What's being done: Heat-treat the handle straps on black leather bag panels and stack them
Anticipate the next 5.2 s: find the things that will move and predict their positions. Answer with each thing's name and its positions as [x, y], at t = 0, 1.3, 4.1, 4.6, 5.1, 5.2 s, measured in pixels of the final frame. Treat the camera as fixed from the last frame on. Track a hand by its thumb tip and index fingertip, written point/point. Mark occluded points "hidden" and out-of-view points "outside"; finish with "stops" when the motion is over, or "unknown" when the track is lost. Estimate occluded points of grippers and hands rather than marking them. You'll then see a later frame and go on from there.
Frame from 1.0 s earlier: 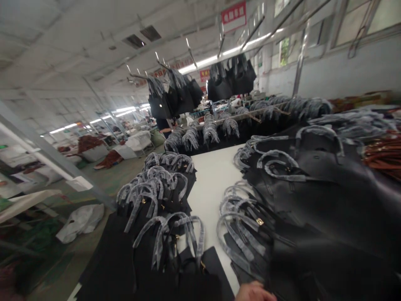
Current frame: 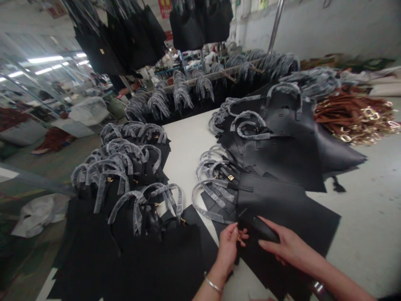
black hot-air nozzle with hose: [264, 231] [263, 233] [336, 252] [282, 229] [274, 223] [281, 213]
black leather bag panel with handle: [282, 227] [285, 227] [288, 251] [289, 247] [292, 247] [292, 245]
left hand: [240, 225]/[242, 224] [252, 237]/[249, 230] [259, 250]/[267, 243] [278, 258]/[283, 242] stops
right hand: [265, 245]/[258, 220] [264, 245]/[260, 222] [331, 260]/[330, 240] [279, 236]/[275, 220] [273, 230]/[271, 214] [277, 218]/[278, 204]

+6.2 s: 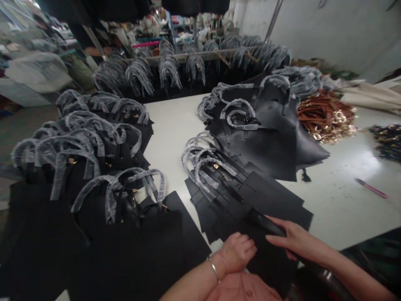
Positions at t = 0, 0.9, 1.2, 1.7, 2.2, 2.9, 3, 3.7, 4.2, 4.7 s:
black hot-air nozzle with hose: [268, 226] [274, 215] [316, 232] [312, 226] [300, 226] [236, 202] [233, 198] [227, 218] [233, 223] [241, 207]
black leather bag panel with handle: [260, 234] [258, 226] [260, 225] [251, 220] [143, 227] [127, 263] stops
left hand: [252, 252]/[255, 249] [234, 211]/[230, 203] [237, 207]/[231, 198] [214, 193]/[214, 189] [114, 201]/[110, 201] [254, 242]/[254, 226] [254, 242]/[254, 225] [252, 245]/[256, 241] [253, 246]/[257, 243] [252, 244]/[257, 231]
right hand: [267, 236]/[263, 217] [271, 221]/[273, 205] [309, 234]/[312, 226] [307, 229]/[309, 221] [292, 228]/[294, 217] [233, 206]/[232, 195] [231, 203]/[230, 192] [226, 226]/[225, 211] [229, 229]/[228, 215] [238, 211]/[237, 201]

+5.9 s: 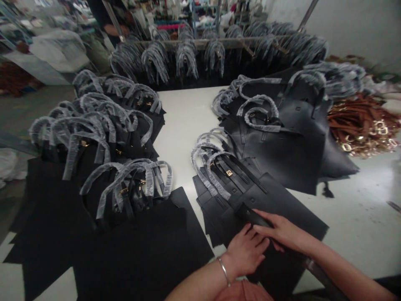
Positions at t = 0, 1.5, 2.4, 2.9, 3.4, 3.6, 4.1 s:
black hot-air nozzle with hose: [257, 219] [295, 194] [264, 206] [264, 207] [266, 224] [272, 221] [287, 236]
black leather bag panel with handle: [276, 222] [276, 222] [282, 209] [283, 226] [291, 238] [288, 239] [285, 246]
left hand: [268, 257]/[270, 241] [265, 253]/[269, 242] [233, 176]/[232, 175] [235, 194]/[233, 197] [242, 207]/[241, 208] [241, 207]/[241, 209] [260, 226]/[256, 223]
right hand: [254, 222]/[250, 208] [282, 178]/[282, 181] [261, 209]/[259, 197] [262, 213]/[262, 200] [265, 230]/[257, 210] [265, 228]/[258, 209] [282, 244]/[273, 222]

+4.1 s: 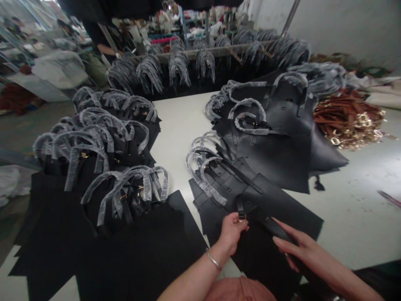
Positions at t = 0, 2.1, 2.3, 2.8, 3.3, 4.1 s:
black hot-air nozzle with hose: [277, 230] hidden [297, 227] [261, 216] [269, 205] [271, 234]
black leather bag panel with handle: [273, 238] [267, 241] [267, 239] [267, 234] [269, 236] [265, 235]
left hand: [252, 222]/[249, 220] [237, 222]/[242, 223] [243, 224]/[250, 216] [238, 212]/[242, 200] [239, 211]/[243, 201] [239, 208]/[245, 206]

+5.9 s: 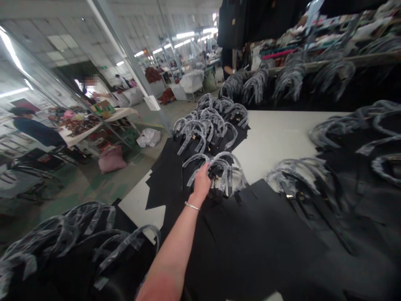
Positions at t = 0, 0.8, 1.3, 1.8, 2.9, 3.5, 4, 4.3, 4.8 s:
black hot-air nozzle with hose: hidden hidden hidden hidden [302, 259] [387, 288] outside outside outside
black leather bag panel with handle: [241, 247] [211, 228] [184, 187] [200, 186] stops
stack of black leather bag panels: [276, 226] [238, 218] [183, 200] [186, 191] stops
left hand: [207, 177]/[211, 164] [196, 174]/[193, 168] [201, 168]/[189, 159] [253, 202]/[257, 190] outside outside outside outside outside

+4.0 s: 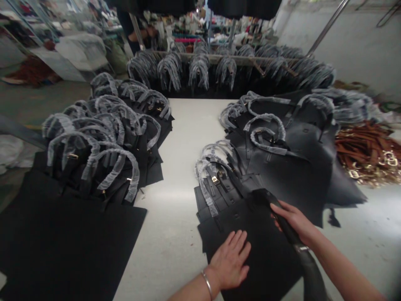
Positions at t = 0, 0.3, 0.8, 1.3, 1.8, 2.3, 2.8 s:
black hot-air nozzle with hose: [277, 212] [278, 208] [277, 203] [275, 196] [278, 193] [278, 192] [271, 189]
left hand: [251, 269]/[252, 246] [256, 274]/[258, 248] [253, 276]/[257, 251] [246, 267]/[252, 261] [246, 267]/[252, 260] unknown
right hand: [267, 206]/[267, 206] [269, 198]/[269, 200] [269, 193]/[267, 193] [265, 184]/[264, 187] [265, 179]/[264, 182] [266, 182]/[266, 185] [259, 177]/[259, 180]

